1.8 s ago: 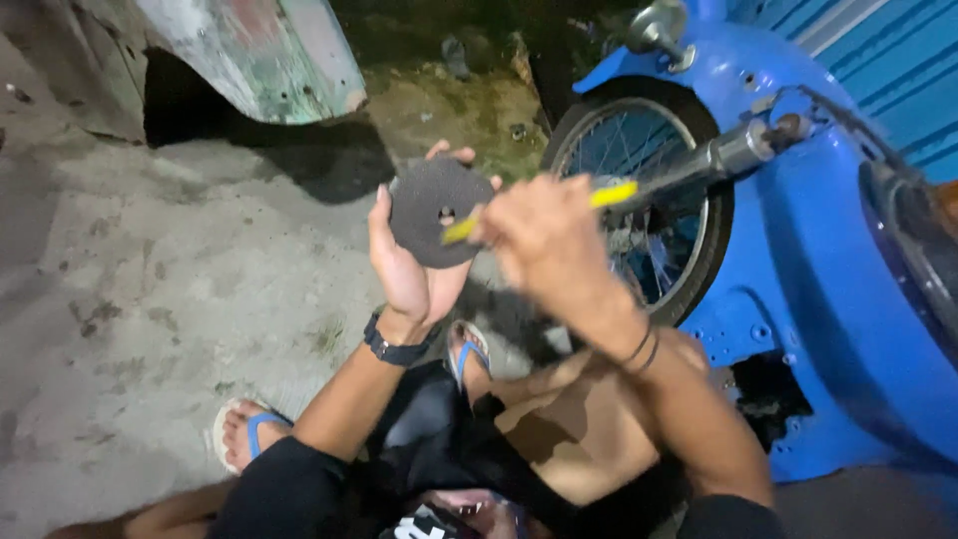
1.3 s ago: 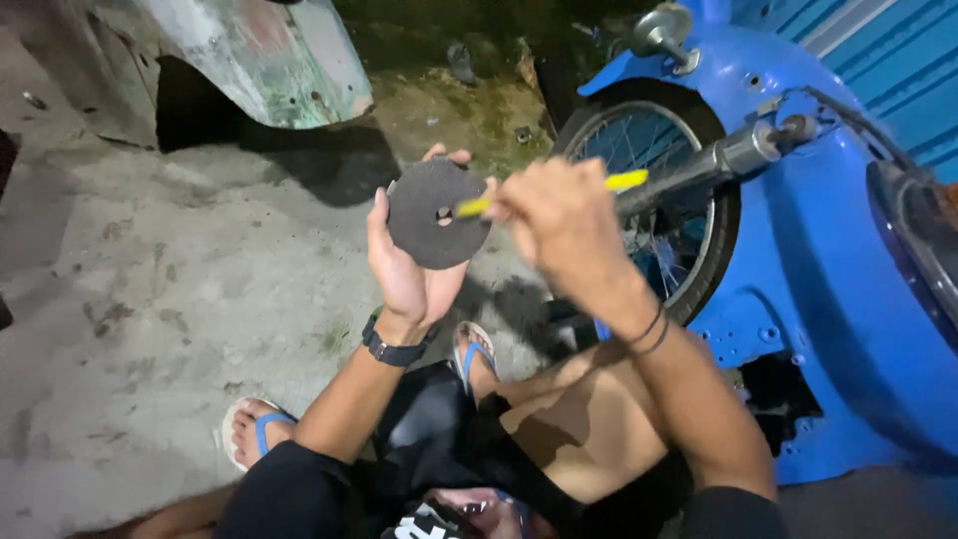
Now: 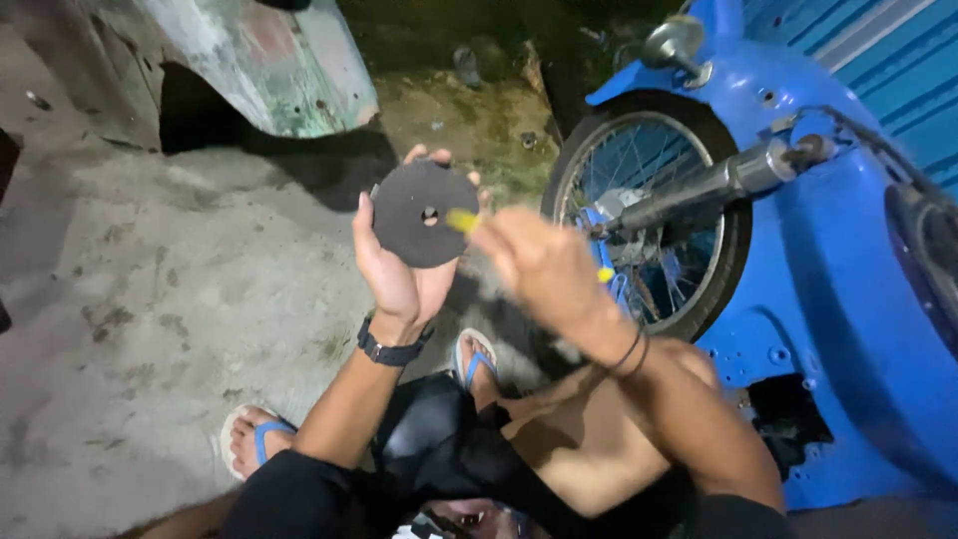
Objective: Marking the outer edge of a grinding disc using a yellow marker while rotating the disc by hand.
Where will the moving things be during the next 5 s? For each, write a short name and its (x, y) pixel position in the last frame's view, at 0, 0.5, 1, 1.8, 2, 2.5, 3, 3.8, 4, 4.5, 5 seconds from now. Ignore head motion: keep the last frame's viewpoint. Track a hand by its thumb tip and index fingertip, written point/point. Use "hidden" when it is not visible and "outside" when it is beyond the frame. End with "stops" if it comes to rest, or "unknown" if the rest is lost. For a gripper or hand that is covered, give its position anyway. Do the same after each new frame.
dark grinding disc with blue label: (427, 214) (423, 218) (431, 218) (467, 228) (471, 221) (472, 231) (483, 230) (490, 239) (495, 230) (495, 228) (499, 239)
yellow marker-like brush: (528, 247) (515, 260) (504, 275) (548, 226) (517, 255) (538, 247) (573, 209) (546, 208) (584, 177) (585, 174) (584, 182)
left hand: (360, 193)/(420, 149) (359, 193)/(417, 147) (361, 200)/(423, 154) (410, 203)/(468, 163) (414, 202)/(477, 160) (423, 204)/(485, 167) (429, 205)/(492, 168) (430, 190)/(514, 180) (430, 185)/(514, 188) (432, 188)/(512, 182) (444, 194)/(518, 195)
right hand: (468, 244)/(486, 253) (466, 237)/(480, 243) (448, 270)/(463, 266) (486, 213)/(499, 218) (464, 239)/(473, 238) (485, 223)/(501, 230) (504, 211)/(522, 222) (502, 212)/(521, 222) (517, 194)/(534, 194) (513, 198)/(538, 207) (515, 190)/(530, 193)

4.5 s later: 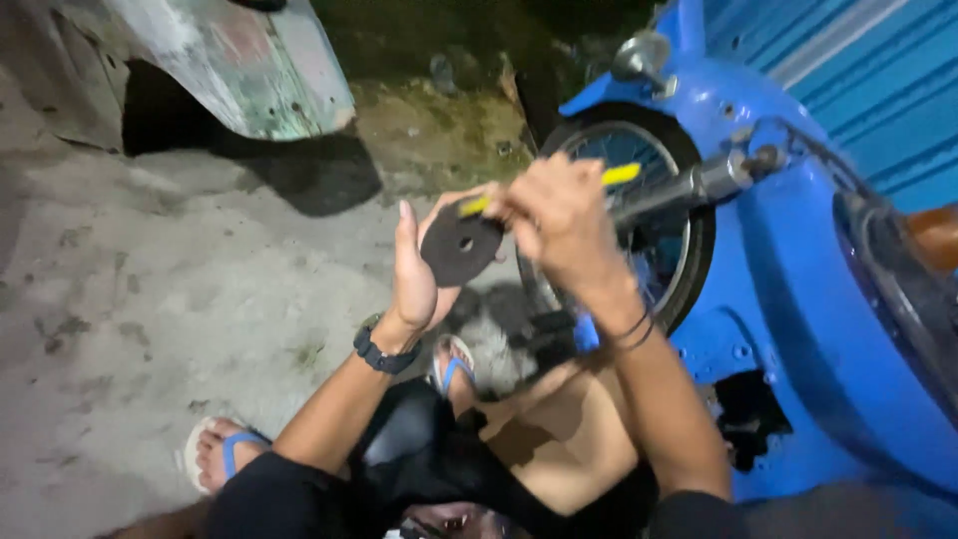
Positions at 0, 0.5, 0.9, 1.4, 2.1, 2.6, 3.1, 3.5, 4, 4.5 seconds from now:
dark grinding disc with blue label: (463, 243) (467, 254) (455, 242) (452, 228) (540, 154) (418, 215) (423, 221) (433, 230) (444, 241) (445, 240)
yellow marker-like brush: (549, 190) (549, 198) (581, 194) (538, 230) (621, 180) (499, 273) (498, 275) (509, 241) (498, 259) (502, 244)
left hand: (399, 203)/(479, 197) (411, 209)/(485, 210) (401, 201)/(470, 183) (416, 200)/(442, 163) (386, 192)/(423, 153) (343, 190)/(402, 147) (359, 198)/(417, 148) (375, 205)/(431, 163) (394, 222)/(444, 185) (392, 217)/(443, 188)
right hand: (480, 213)/(505, 222) (482, 205)/(497, 209) (516, 194)/(526, 178) (505, 217)/(512, 195) (571, 165)/(571, 169) (450, 272)/(432, 247) (441, 269)/(432, 246) (481, 229)/(467, 197) (452, 251)/(449, 244) (465, 228)/(466, 215)

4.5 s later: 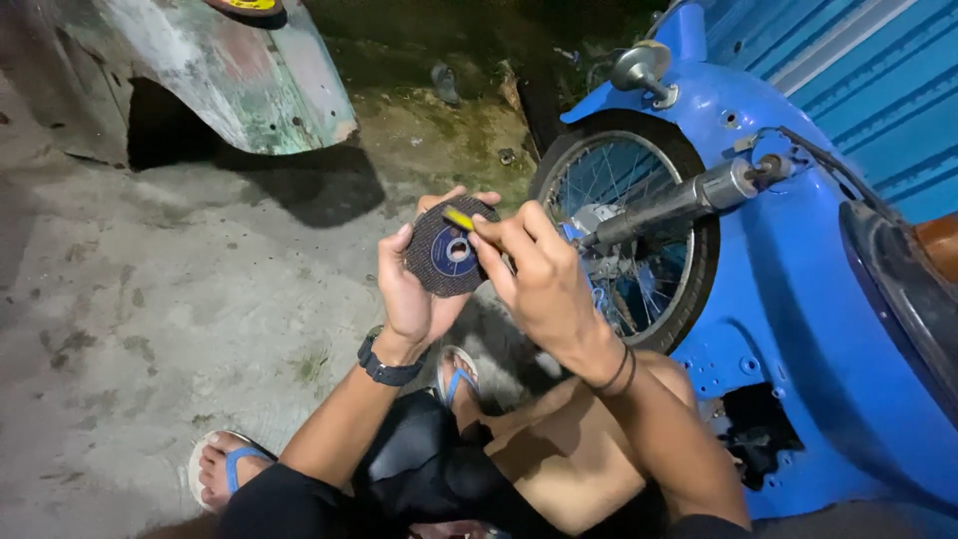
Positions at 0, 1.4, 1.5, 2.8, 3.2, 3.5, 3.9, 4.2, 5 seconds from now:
dark grinding disc with blue label: (455, 247) (461, 248) (457, 258) (481, 264) (464, 268) (475, 267) (481, 267) (480, 266) (470, 273)
yellow marker-like brush: (512, 250) (537, 222) (513, 239) (572, 214) (521, 257) (550, 228) (569, 217) (547, 240) (541, 233)
left hand: (402, 225)/(453, 195) (394, 210)/(472, 189) (393, 219)/(476, 198) (378, 220)/(484, 216) (374, 217)/(498, 221) (376, 212)/(497, 215) (389, 212)/(497, 220) (385, 216)/(499, 213) (371, 229)/(499, 226)
right hand: (475, 235)/(476, 222) (489, 224)/(485, 227) (468, 242)/(462, 246) (504, 223)/(505, 227) (476, 265)/(478, 268) (491, 245)/(487, 251) (499, 237)/(498, 240) (497, 239)/(494, 244) (487, 245)/(486, 251)

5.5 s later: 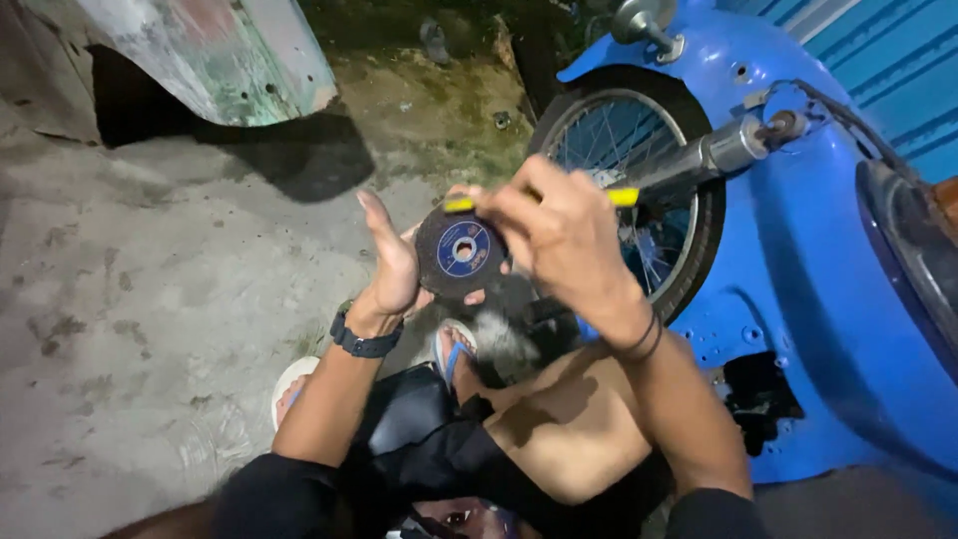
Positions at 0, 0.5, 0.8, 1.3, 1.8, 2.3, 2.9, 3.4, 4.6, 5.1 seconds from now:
dark grinding disc with blue label: (461, 249) (423, 223) (404, 219) (388, 214) (394, 221) (403, 217) (435, 202) (469, 217) (446, 224) (449, 228)
yellow marker-like brush: (540, 201) (511, 259) (489, 281) (503, 255) (515, 244) (483, 276) (536, 258) (547, 197) (533, 221) (544, 219)
flat silver metal ring: hidden hidden hidden hidden hidden hidden (425, 218) (447, 228) hidden hidden
left hand: (358, 196)/(476, 213) (373, 188)/(430, 155) (339, 186)/(386, 149) (318, 197)/(371, 155) (325, 206)/(371, 161) (333, 198)/(382, 156) (364, 193)/(419, 139) (391, 193)/(453, 157) stops
right hand: (481, 212)/(479, 216) (462, 259)/(460, 260) (448, 274)/(443, 271) (461, 246)/(462, 244) (459, 247)/(465, 251) (433, 278)/(433, 256) (473, 252)/(463, 228) (515, 194)/(511, 195) (500, 212)/(488, 180) (500, 209)/(490, 194)

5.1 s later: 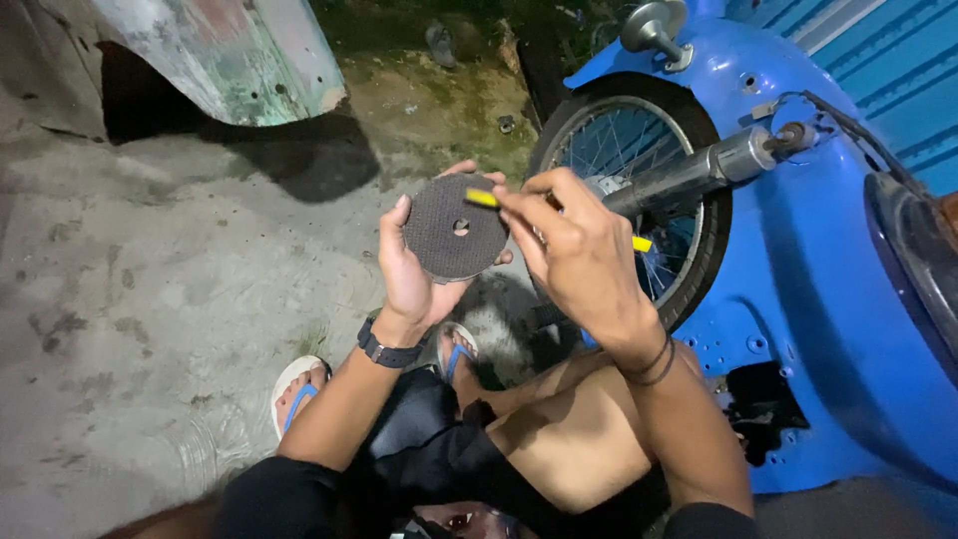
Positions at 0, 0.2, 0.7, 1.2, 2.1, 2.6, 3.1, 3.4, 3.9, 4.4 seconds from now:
yellow marker-like brush: (557, 220) (559, 226) (560, 241) (565, 250) (572, 245) (566, 258) (573, 236) (577, 233) (582, 234) (572, 258)
left hand: (398, 192)/(468, 161) (399, 193)/(467, 162) (399, 190)/(473, 160) (404, 189)/(476, 163) (404, 193)/(478, 167) (406, 193)/(479, 168) (404, 190)/(479, 165) (403, 192)/(479, 168) (404, 194)/(477, 170) (407, 180)/(488, 161)
right hand: (512, 209)/(502, 194) (508, 229)/(502, 223) (513, 247)/(509, 242) (521, 245)/(519, 244) (521, 256)/(515, 254) (523, 245)/(522, 251) (529, 228)/(527, 223) (530, 221)/(522, 214) (529, 242)/(526, 238) (522, 258)/(519, 253)

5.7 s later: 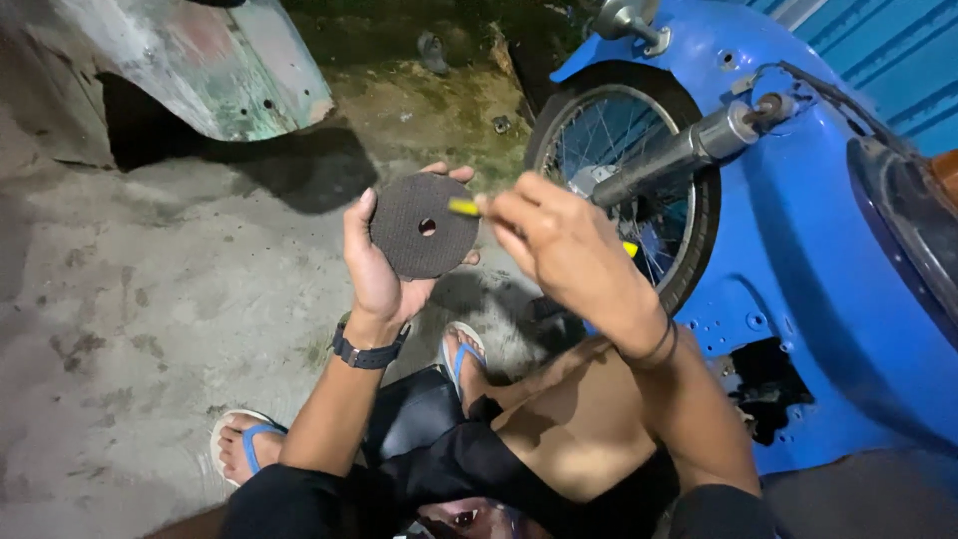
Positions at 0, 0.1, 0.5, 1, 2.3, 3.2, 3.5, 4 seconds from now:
dark grinding disc with blue label: (425, 226) (425, 229) (421, 229) (423, 234) (403, 222) (403, 225) (394, 224) (388, 229)
yellow marker-like brush: (542, 228) (529, 252) (535, 222) (530, 238) (516, 237) (519, 241) (513, 245) (488, 283)
left hand: (366, 190)/(440, 165) (364, 189)/(436, 165) (361, 194)/(435, 168) (369, 195)/(437, 174) (343, 198)/(393, 162) (345, 191)/(402, 163) (336, 188)/(395, 159) (330, 187)/(388, 159)
right hand: (494, 224)/(495, 223) (481, 251)/(477, 248) (486, 230)/(488, 228) (482, 246)/(481, 251) (465, 243)/(465, 236) (464, 259)/(462, 249) (460, 260)/(460, 259) (441, 289)/(447, 286)

